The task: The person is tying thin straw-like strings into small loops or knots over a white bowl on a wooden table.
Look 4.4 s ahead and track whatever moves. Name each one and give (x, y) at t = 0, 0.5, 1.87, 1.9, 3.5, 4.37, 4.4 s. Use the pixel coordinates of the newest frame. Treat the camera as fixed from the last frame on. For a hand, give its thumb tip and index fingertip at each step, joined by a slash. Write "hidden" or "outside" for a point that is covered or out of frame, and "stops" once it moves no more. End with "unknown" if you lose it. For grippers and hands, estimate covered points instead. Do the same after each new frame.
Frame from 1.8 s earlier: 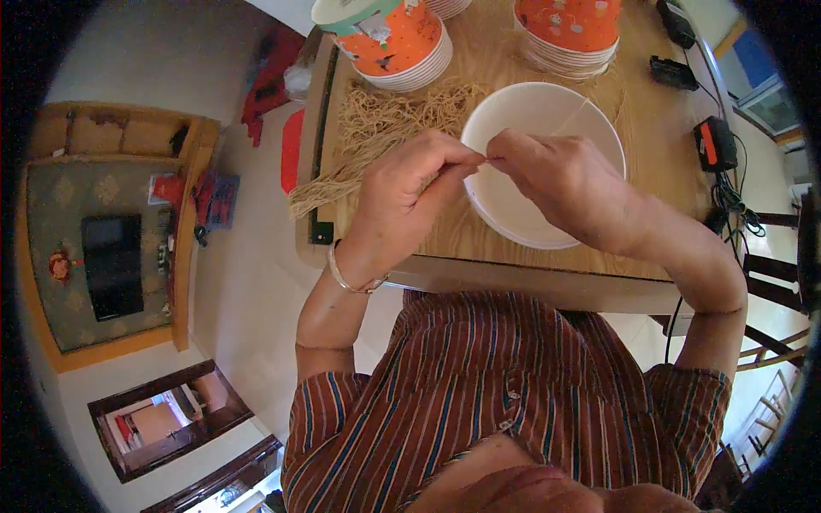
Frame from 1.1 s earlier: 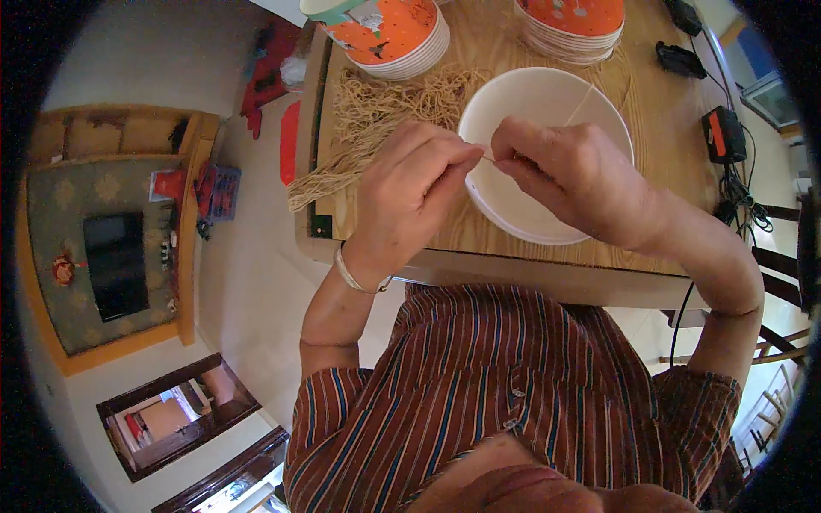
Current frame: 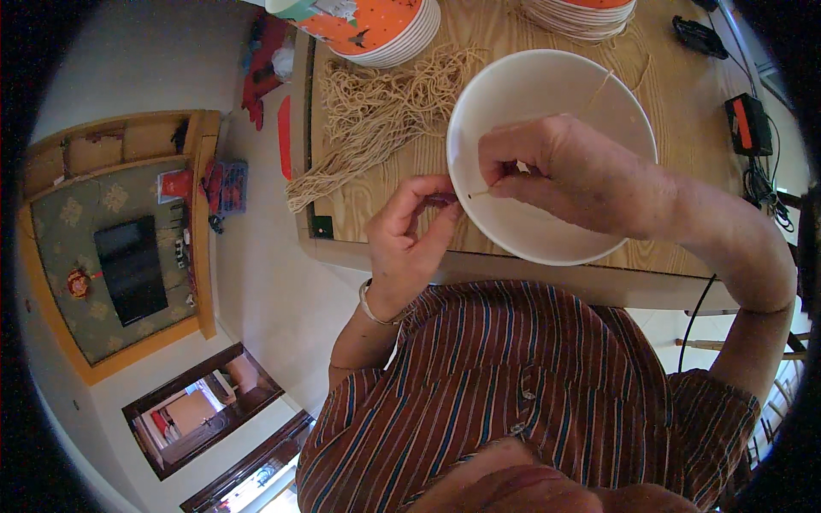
thin tan string: (594, 99) (596, 99) (597, 86) (597, 86) (482, 192) (605, 86) (605, 87)
left hand: (456, 208)/(452, 182) (457, 207)/(453, 191) (457, 202)/(451, 192) (457, 202)/(451, 192) (467, 191)/(464, 195) (463, 185)/(466, 175) (464, 185)/(467, 176)
right hand: (509, 192)/(512, 183) (508, 198)/(513, 188) (490, 188)/(491, 178) (490, 188)/(490, 178) (497, 203)/(495, 185) (514, 188)/(489, 160) (514, 188)/(494, 160)

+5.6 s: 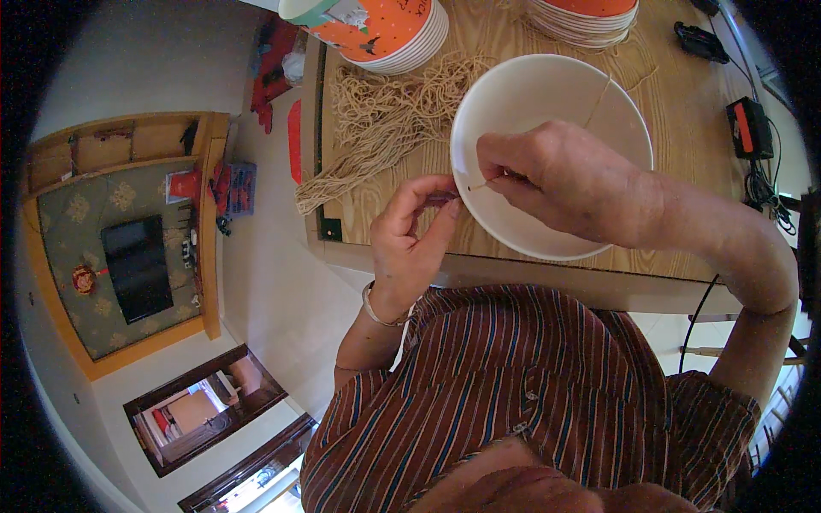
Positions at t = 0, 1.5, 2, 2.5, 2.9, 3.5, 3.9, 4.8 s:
white paper bowl: (552, 156) (549, 155) (550, 155) (548, 157) (541, 161) (529, 164) (535, 156) (543, 165)
thin tan string: (595, 105) (479, 185) (487, 178) (443, 179) (467, 172) (554, 107) (557, 100) (506, 175)
left hand: (456, 205)/(451, 181) (464, 195)/(458, 183) (453, 188)/(449, 180) (408, 192)/(400, 181) (452, 153)/(452, 139) (486, 128)/(488, 113) (488, 132)/(495, 117) (493, 206)/(507, 195)
right hand: (502, 183)/(504, 176) (488, 185)/(488, 175) (502, 181)/(500, 167) (510, 177)/(510, 170) (504, 186)/(494, 166) (502, 194)/(485, 175) (506, 189)/(495, 168) (486, 160)/(505, 186)

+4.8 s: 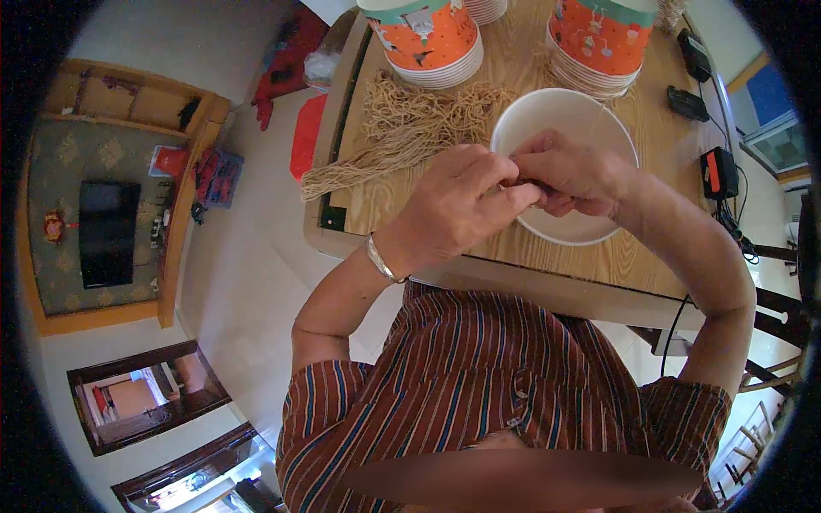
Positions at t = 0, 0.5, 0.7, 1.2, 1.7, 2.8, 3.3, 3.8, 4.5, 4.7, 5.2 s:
thin tan string: (525, 182) (497, 183) (493, 179) (493, 170) (494, 167) (493, 173) (493, 176) (494, 172) (498, 183) stops
left hand: (510, 207)/(527, 196) (492, 207)/(500, 193) (476, 193)/(481, 182) (478, 180)/(482, 169) (485, 175)/(485, 168) (485, 182)/(480, 171) (483, 184)/(481, 171) (483, 177)/(486, 171) (479, 179)/(487, 174) (482, 179)/(488, 174) (485, 182)/(489, 178)
right hand: (507, 169)/(521, 193) (503, 182)/(512, 195) (502, 179)/(507, 184) (506, 175)/(507, 169) (502, 180)/(503, 178) (500, 181)/(503, 178) (500, 184)/(503, 178) (509, 172)/(505, 163) (512, 188)/(511, 172) (507, 195)/(508, 178) (511, 185)/(514, 178)

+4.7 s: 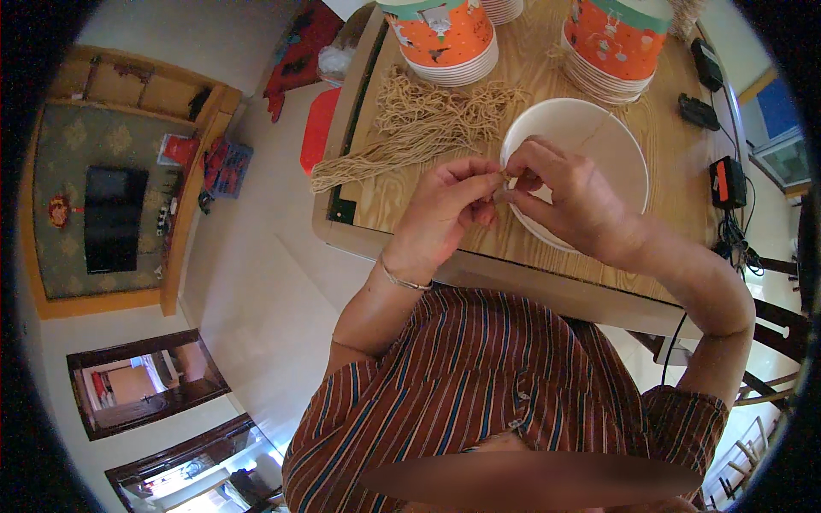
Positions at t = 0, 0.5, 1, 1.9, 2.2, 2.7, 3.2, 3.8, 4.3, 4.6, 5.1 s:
left hand: (493, 176)/(499, 172) (496, 180)/(500, 176) (514, 191)/(508, 185) (510, 193)/(511, 190) (510, 189)/(510, 187) (508, 196)/(499, 187) (504, 189)/(498, 178) (498, 188)/(496, 179) (502, 194)/(498, 183) (501, 195)/(497, 190) (497, 195)/(495, 189)
right hand: (517, 193)/(519, 176) (522, 184)/(525, 176) (523, 176)/(525, 183) (509, 193)/(524, 197) (511, 182)/(520, 196) (511, 181)/(519, 189) (510, 179)/(515, 187) (507, 178)/(515, 184) (504, 185)/(511, 187) (508, 182)/(519, 183) (503, 173)/(513, 168)

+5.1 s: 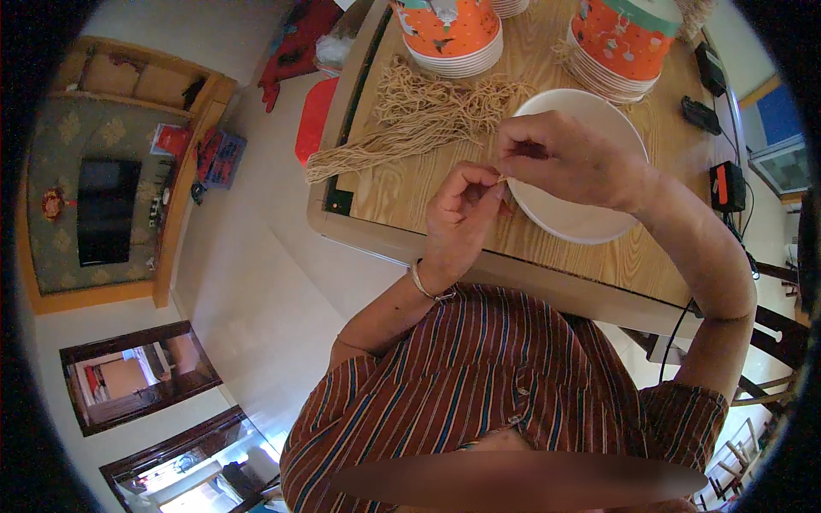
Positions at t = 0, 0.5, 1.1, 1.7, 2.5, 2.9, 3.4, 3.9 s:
thin tan string: (503, 178) (503, 180) (496, 185) (493, 176) (513, 172) (511, 180) (528, 172) (552, 162)
left hand: (499, 189)/(498, 183) (500, 190)/(496, 190) (503, 196)/(503, 192) (500, 185)/(498, 170) (504, 184)/(502, 180) (500, 187)/(496, 186) (487, 182)/(486, 167) (494, 184)/(513, 168)
right hand: (508, 167)/(518, 162) (509, 172)/(517, 167) (503, 185)/(512, 176) (505, 175)/(510, 162) (526, 159)/(520, 133) (522, 174)/(520, 154) (559, 173)/(544, 154) (595, 146)/(582, 132)

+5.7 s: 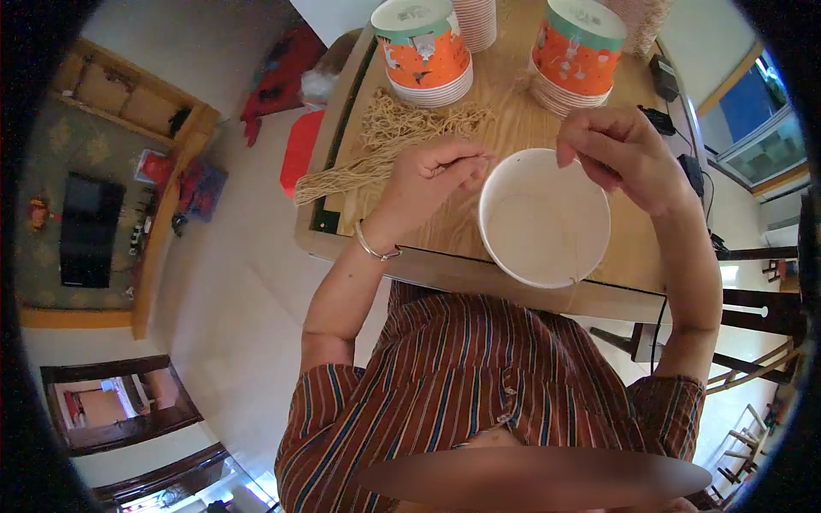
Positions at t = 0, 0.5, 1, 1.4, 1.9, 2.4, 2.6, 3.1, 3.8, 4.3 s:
thin tan string: (568, 231) (570, 257) (529, 231) (536, 246) (569, 236) (517, 181) (511, 175) (520, 182) (515, 183) (544, 243)
left hand: (473, 164)/(488, 153) (531, 178)/(535, 166) (525, 183)/(527, 169) (507, 163)/(500, 150) (490, 197)/(470, 202) (514, 173)/(502, 191) (508, 177)/(500, 187) (504, 184)/(503, 184) (496, 185)/(503, 176) (481, 193)/(487, 183)
right hand: (571, 138)/(569, 159) (548, 181)/(543, 132) (545, 178)/(541, 169) (542, 173)/(542, 178) (524, 183)/(527, 187) (526, 194)/(528, 191) (524, 190)/(523, 186) (528, 191)/(532, 185) (527, 192)/(531, 187) (522, 201)/(521, 211)

